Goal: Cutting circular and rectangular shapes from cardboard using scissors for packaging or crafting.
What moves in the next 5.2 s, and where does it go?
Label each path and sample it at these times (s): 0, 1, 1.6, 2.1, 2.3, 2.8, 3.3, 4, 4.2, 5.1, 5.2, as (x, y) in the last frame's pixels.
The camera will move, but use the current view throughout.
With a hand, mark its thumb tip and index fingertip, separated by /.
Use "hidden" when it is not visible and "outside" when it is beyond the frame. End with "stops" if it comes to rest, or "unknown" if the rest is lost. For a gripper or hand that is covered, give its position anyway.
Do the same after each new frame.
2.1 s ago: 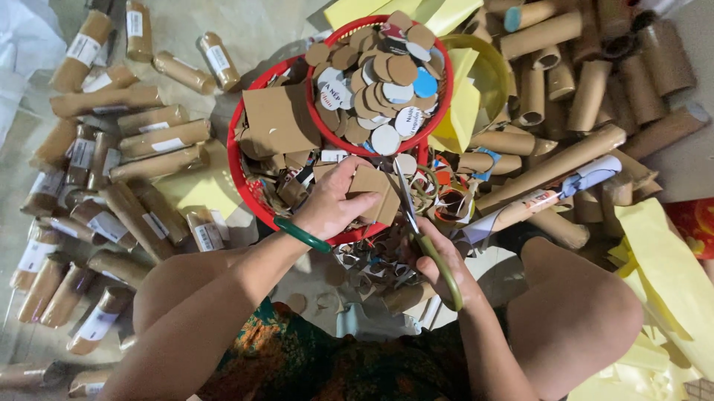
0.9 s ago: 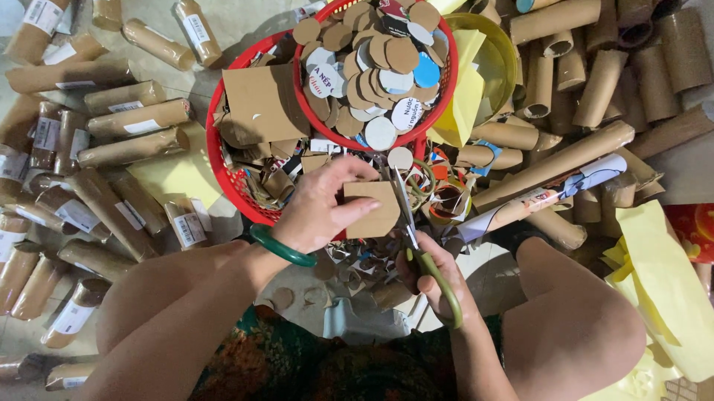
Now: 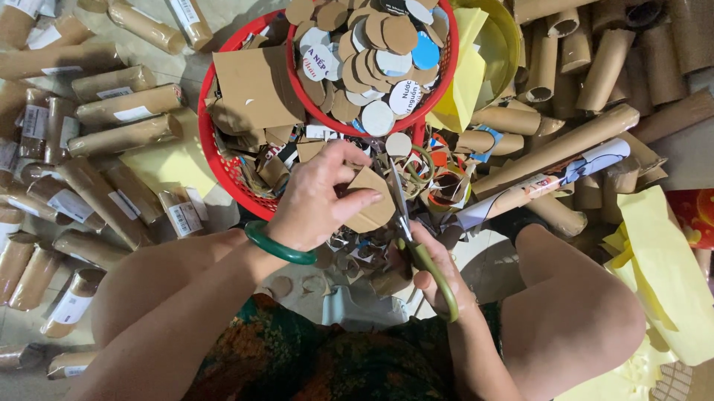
olive-handled scissors: (411, 239) (413, 241) (414, 245) (410, 246) (408, 249) (411, 250) (409, 251) (415, 257) stops
brown cardboard piece: (368, 200) (370, 189) (372, 203) (363, 199) (363, 207) (370, 209) (366, 217) (368, 217) (364, 219) stops
left hand: (381, 195)/(367, 165) (381, 196)/(384, 189) (380, 210)/(382, 193) (373, 214)/(378, 195) (373, 224)/(375, 206) (373, 227)/(381, 201) (367, 229)/(370, 201) (364, 224)/(367, 204) (360, 223)/(367, 204) (357, 222)/(365, 205) (358, 221)/(361, 198)
right hand: (425, 286)/(389, 234) (420, 279)/(389, 239) (424, 288)/(390, 228) (428, 286)/(387, 235) (424, 297)/(387, 237) (427, 299)/(385, 239) (428, 300)/(389, 241) (426, 298)/(389, 249) (426, 301)/(391, 248) (422, 307)/(382, 250) (424, 302)/(386, 251)

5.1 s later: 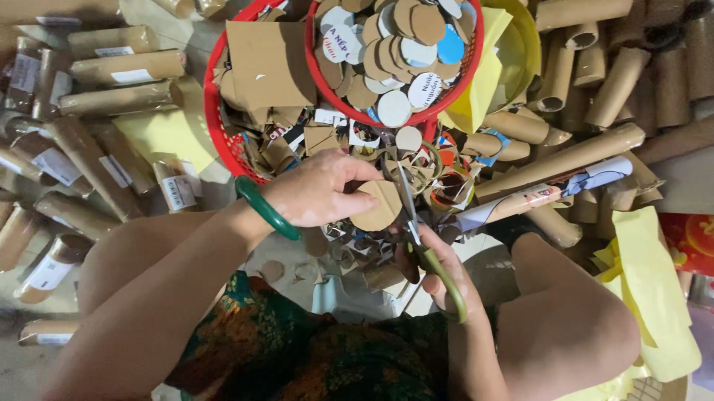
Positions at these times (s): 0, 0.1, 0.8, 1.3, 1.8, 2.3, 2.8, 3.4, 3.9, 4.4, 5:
olive-handled scissors: (418, 243) (420, 245) (428, 224) (437, 219) (429, 224) (436, 219) (434, 226) (440, 230) (447, 235) (457, 246) (434, 236)
brown cardboard piece: (375, 205) (375, 204) (372, 175) hidden hidden hidden hidden hidden hidden hidden hidden
brown cardboard piece: hidden hidden hidden hidden hidden hidden (384, 161) (410, 173) (417, 187) (411, 195) (394, 199)
left hand: (373, 204)/(380, 188) (374, 202)/(377, 181) (366, 172)/(368, 173) (383, 46)/(384, 37) (309, 163)/(304, 132) (322, 171)/(321, 162) (377, 157)/(370, 145) (407, 174)/(401, 158) (416, 187)/(414, 173) (413, 198)/(416, 174) (397, 200)/(399, 175)
right hand: (434, 292)/(391, 236) (436, 288)/(394, 237) (438, 259)/(406, 220) (434, 231)/(420, 213) (417, 240)/(429, 207) (419, 234)/(424, 207) (436, 259)/(418, 199) (435, 264)/(424, 206) (452, 269)/(432, 213) (464, 284)/(432, 225) (424, 274)/(425, 216)

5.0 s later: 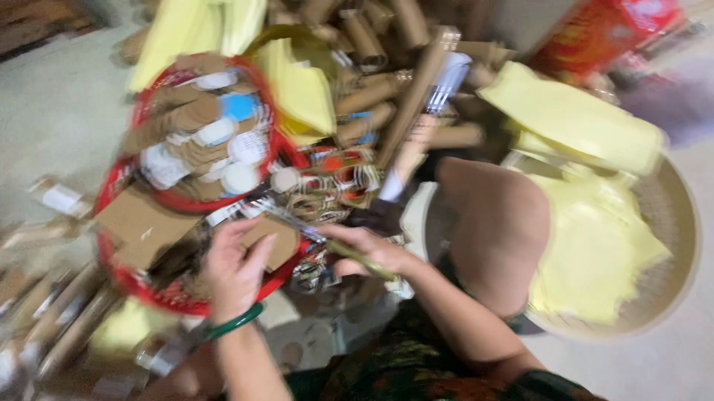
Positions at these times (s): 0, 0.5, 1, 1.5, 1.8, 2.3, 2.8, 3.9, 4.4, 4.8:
olive-handled scissors: (326, 242) (332, 242) (333, 246) (323, 252) (319, 245) (316, 252) (322, 245) (315, 255) (319, 258) (319, 241)
brown cardboard piece: (271, 241) (280, 237) (284, 235) (269, 242) (266, 231) (269, 234) (261, 222) (273, 243) (270, 251) (270, 226)
left hand: (274, 239)/(260, 221) (276, 234)/(260, 218) (282, 228)/(265, 218) (273, 226)/(261, 220) (261, 219)/(243, 208) (274, 229)/(265, 212) (267, 225)/(263, 211) (278, 242)/(282, 233) (274, 250)/(274, 238) (267, 222)/(268, 215)
right hand: (333, 277)/(313, 231) (343, 279)/(318, 231) (345, 278)/(322, 241) (342, 280)/(315, 246) (334, 276)/(313, 245) (329, 283)/(307, 249) (329, 272)/(319, 254) (332, 285)/(307, 253) (336, 285)/(309, 255) (329, 271)/(308, 242)

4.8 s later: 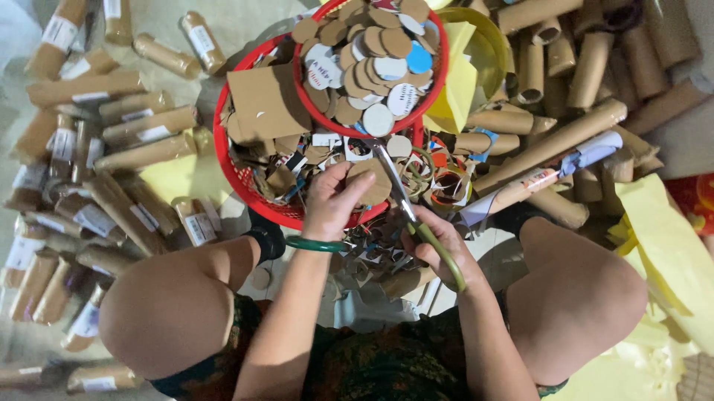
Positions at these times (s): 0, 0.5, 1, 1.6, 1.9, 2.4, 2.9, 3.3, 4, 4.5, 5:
olive-handled scissors: (413, 221) (459, 230) (440, 231) (360, 231) (352, 227) (378, 229) (415, 207) (412, 211) (411, 212) (429, 217) (451, 227)
brown cardboard piece: (368, 183) (432, 182) (402, 182) (311, 202) (320, 206) (339, 208) (352, 72) hidden hidden hidden hidden
brown cardboard piece: hidden hidden hidden hidden hidden hidden hidden hidden (348, 159) (407, 169) (424, 184)
left hand: (370, 178)/(371, 173) (437, 183)/(441, 178) (406, 184)/(411, 175) (315, 202)/(319, 193) (324, 205)/(327, 197) (339, 208)/(339, 203) (347, 77)/(340, 55) (324, 171)/(327, 172) (343, 153)/(344, 145) (408, 172)/(407, 162) (426, 188)/(428, 175)
right hand: (419, 252)/(393, 215) (471, 262)/(440, 216) (444, 261)/(424, 222) (364, 253)/(351, 232) (356, 254)/(340, 224) (381, 253)/(368, 224) (415, 220)/(401, 206) (403, 221)/(397, 210) (410, 228)/(395, 205) (422, 238)/(421, 199) (452, 253)/(434, 211)

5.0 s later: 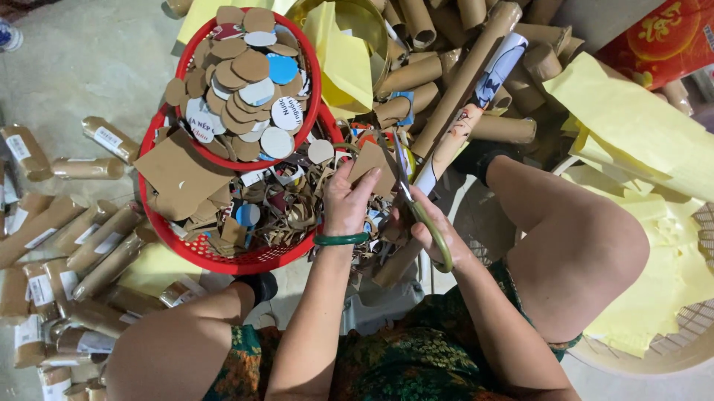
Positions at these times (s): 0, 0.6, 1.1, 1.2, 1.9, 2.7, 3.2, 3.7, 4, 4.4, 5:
olive-handled scissors: (411, 203) (426, 215) (450, 221) (456, 218) (438, 219) (370, 233) (340, 232) (314, 234) (286, 225) (296, 208) (292, 204)
brown cardboard piece: (374, 169) (374, 185) (396, 195) (401, 190) (388, 183) (320, 217) (272, 205) (243, 219) (235, 222) (243, 207) (247, 211)
left hand: (377, 172)/(374, 158) (375, 188)/(376, 169) (398, 195)/(401, 182) (405, 192)/(408, 180) (398, 181)/(393, 167) (334, 220)/(331, 201) (277, 201)/(269, 188) (253, 217)/(245, 205) (246, 219)/(241, 208) (253, 208)/(251, 197) (253, 210)/(255, 195)
right hand: (415, 230)/(393, 192) (437, 248)/(412, 217) (448, 256)/(429, 210) (456, 252)/(436, 209) (446, 249)/(417, 209) (377, 268)/(357, 224) (345, 269)/(330, 227) (322, 271)/(306, 227) (302, 259)/(287, 211) (300, 233)/(297, 212) (293, 229)/(293, 201)

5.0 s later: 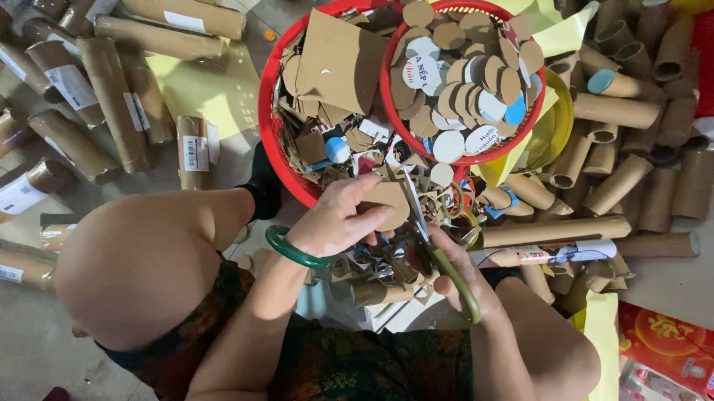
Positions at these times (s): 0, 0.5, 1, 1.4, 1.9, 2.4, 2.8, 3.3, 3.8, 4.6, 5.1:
olive-handled scissors: (432, 248) (435, 249) (439, 252) (443, 252) (507, 251) (482, 266) (466, 269) (461, 267) (457, 253) (439, 250) (441, 247)
brown cardboard piece: (383, 205) (388, 206) (394, 213) (395, 206) (488, 78) hidden hidden hidden hidden hidden hidden
left hand: (390, 212)/(396, 198) (395, 216)/(400, 192) (395, 221)/(399, 197) (391, 212)/(393, 201) (460, 94)/(456, 95) (403, 184)/(406, 163) (347, 189)/(352, 182) (373, 171)/(355, 151) (344, 158)/(341, 142) (333, 168)/(320, 114) (330, 166)/(332, 132)
right hand: (446, 289)/(408, 229) (453, 293)/(409, 238) (457, 292)/(410, 241) (439, 278)/(421, 246) (510, 270)/(481, 236) (482, 284)/(460, 251) (455, 287)/(452, 260) (452, 282)/(449, 256) (444, 270)/(445, 239) (429, 268)/(428, 248) (432, 263)/(433, 239)

